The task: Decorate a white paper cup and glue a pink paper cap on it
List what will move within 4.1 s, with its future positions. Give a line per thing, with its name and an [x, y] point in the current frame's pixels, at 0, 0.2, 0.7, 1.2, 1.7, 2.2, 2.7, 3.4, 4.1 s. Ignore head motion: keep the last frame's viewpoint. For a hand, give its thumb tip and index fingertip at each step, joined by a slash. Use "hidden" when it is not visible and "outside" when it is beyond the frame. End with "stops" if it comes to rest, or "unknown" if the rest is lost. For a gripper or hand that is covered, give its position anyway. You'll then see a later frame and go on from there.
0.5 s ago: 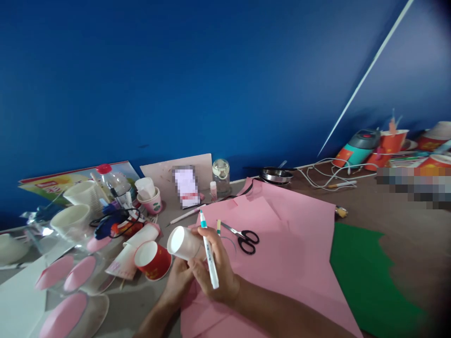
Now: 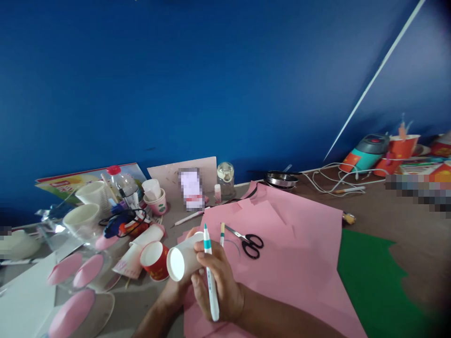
white paper cup: [185, 259] [186, 263] [193, 248] [201, 244] stops
white marker with teal band: [211, 274] [218, 255] [211, 247] [217, 236] [224, 230] [232, 235] [230, 238] stops
left hand: [202, 266]/[202, 245] [193, 282]/[203, 255] [189, 274]/[202, 271] [204, 267]/[210, 244] [204, 260]/[208, 243] [204, 253]/[206, 237] stops
right hand: [200, 279]/[197, 259] [204, 262]/[208, 231] [188, 267]/[194, 233] [201, 237]/[204, 224] [213, 228]/[214, 218] [226, 227]/[213, 228] [223, 231]/[210, 227] [224, 226]/[211, 233] [221, 231]/[208, 235]

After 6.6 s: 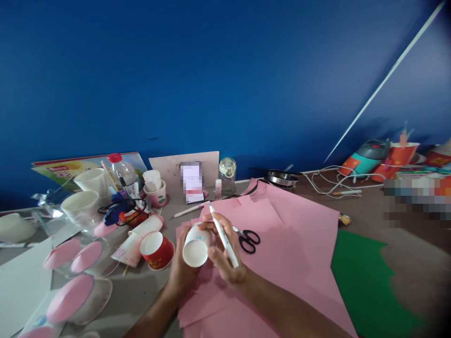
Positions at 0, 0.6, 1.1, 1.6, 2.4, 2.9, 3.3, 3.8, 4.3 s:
white paper cup: [197, 247] [201, 248] [205, 242] [206, 244] [198, 237] stops
white marker with teal band: [223, 237] [229, 227] [231, 222] [229, 223] [231, 231] [227, 243] stops
left hand: [207, 248]/[193, 225] [201, 250]/[192, 225] [206, 251]/[198, 229] [200, 250]/[194, 228] [198, 245]/[206, 246] [199, 245]/[200, 256] [201, 245]/[206, 251] [203, 245]/[204, 255] [203, 245]/[202, 256]
right hand: [211, 250]/[213, 215] [221, 228]/[218, 211] [222, 215]/[221, 209] [221, 218]/[218, 211] [228, 224]/[214, 220] [211, 235]/[203, 235] [208, 236]/[201, 235] [208, 235]/[201, 235] [211, 234]/[205, 234]

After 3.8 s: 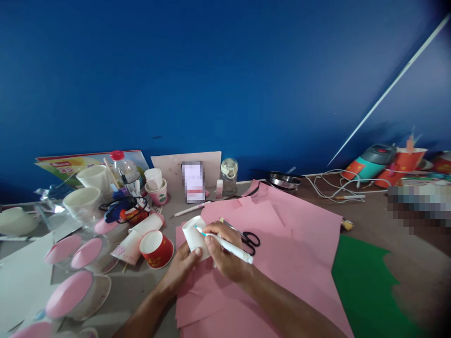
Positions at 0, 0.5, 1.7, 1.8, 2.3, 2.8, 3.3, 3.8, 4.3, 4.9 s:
white paper cup: [197, 238] [198, 238] [197, 239] [197, 238] [197, 239] [198, 240] [199, 240] [198, 239] [193, 235] [199, 226]
white marker with teal band: [225, 245] [228, 244] [232, 233] [232, 234] [230, 236] [230, 235] [231, 232] [235, 227] [222, 232] [224, 226]
left hand: [202, 246]/[203, 256] [203, 246]/[202, 257] [196, 248]/[201, 254] [196, 248]/[202, 252] [197, 248]/[202, 253] [198, 249]/[203, 254] [199, 250]/[205, 252] [199, 249]/[202, 255] [195, 244]/[201, 249] [203, 244]/[204, 229]
right hand: [208, 236]/[201, 236] [211, 235]/[205, 235] [217, 227]/[213, 230] [216, 228]/[211, 231] [213, 229]/[208, 233] [214, 229]/[210, 231] [216, 225]/[212, 229] [223, 217]/[218, 212] [209, 228]/[210, 212] [212, 221]/[213, 212]

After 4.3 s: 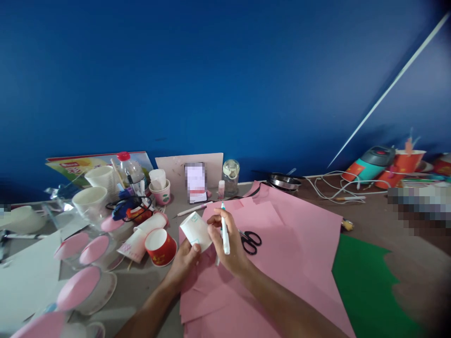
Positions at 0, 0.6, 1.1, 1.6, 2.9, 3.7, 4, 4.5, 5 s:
white paper cup: [197, 232] [203, 224] [202, 225] [185, 216] [199, 228] [191, 229] stops
white marker with teal band: [225, 230] [227, 224] [226, 226] [229, 228] [225, 232] [228, 235] [221, 245] [242, 218] [230, 226]
white cap of teal marker: hidden hidden hidden [188, 244] hidden [216, 228] [207, 239] [203, 237] [203, 239]
left hand: [198, 241]/[204, 248] [206, 242]/[206, 228] [203, 238]/[206, 230] [184, 226]/[193, 226] [205, 238]/[195, 225] [211, 251]/[212, 247] [207, 242]/[211, 240] [204, 238]/[206, 235] [204, 239]/[206, 236]
right hand: [211, 226]/[213, 211] [215, 220]/[215, 211] [214, 221]/[213, 213] [219, 220]/[216, 213] [217, 227]/[216, 216] [217, 231]/[217, 219] [210, 239]/[207, 233] [237, 210]/[224, 217] [222, 219]/[220, 231]

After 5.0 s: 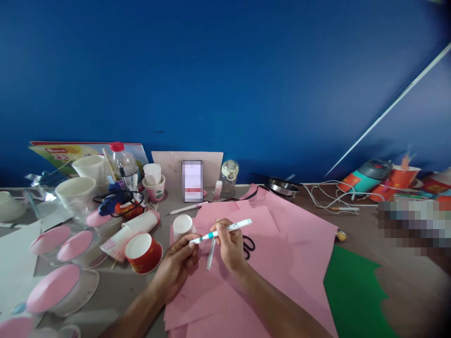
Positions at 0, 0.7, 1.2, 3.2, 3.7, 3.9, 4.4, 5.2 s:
white marker with teal band: [225, 230] [222, 235] [222, 244] [217, 221] stops
white cap of teal marker: [195, 241] [196, 244] [195, 247] [209, 241] stops
white marker with pink band: hidden hidden hidden [222, 196] [221, 232] [233, 219] [236, 234] [199, 223]
white cap of pink marker: hidden hidden hidden [209, 212] [203, 250] [200, 251] [204, 265] [199, 269]
left hand: [196, 242]/[199, 238] [198, 241]/[200, 243] [198, 245]/[198, 249] unknown
right hand: [217, 222]/[214, 235] [212, 228]/[204, 242] [215, 236]/[204, 248] [212, 198]/[210, 203] [210, 237]/[213, 243] [227, 221]/[226, 226] [225, 228]/[222, 221] [183, 240]/[182, 215]

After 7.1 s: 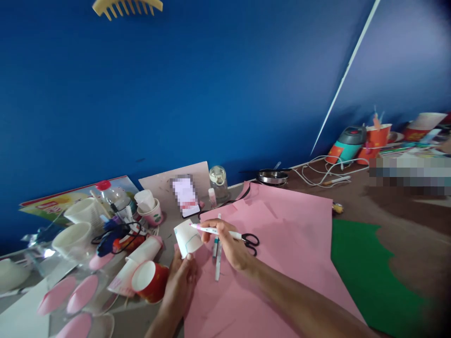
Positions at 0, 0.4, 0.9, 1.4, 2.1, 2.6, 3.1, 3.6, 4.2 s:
white marker with pink band: [216, 231] [217, 242] [215, 247] [218, 243] [218, 242] [220, 239] [221, 237] [222, 235] [224, 233]
right hand: [218, 223]/[200, 231] [202, 239]/[201, 246] [201, 242]/[199, 249] [204, 238]/[202, 245] [204, 238]/[204, 246] [207, 235]/[207, 244] [208, 231]/[210, 241] [210, 229]/[213, 241] [212, 230]/[215, 240]

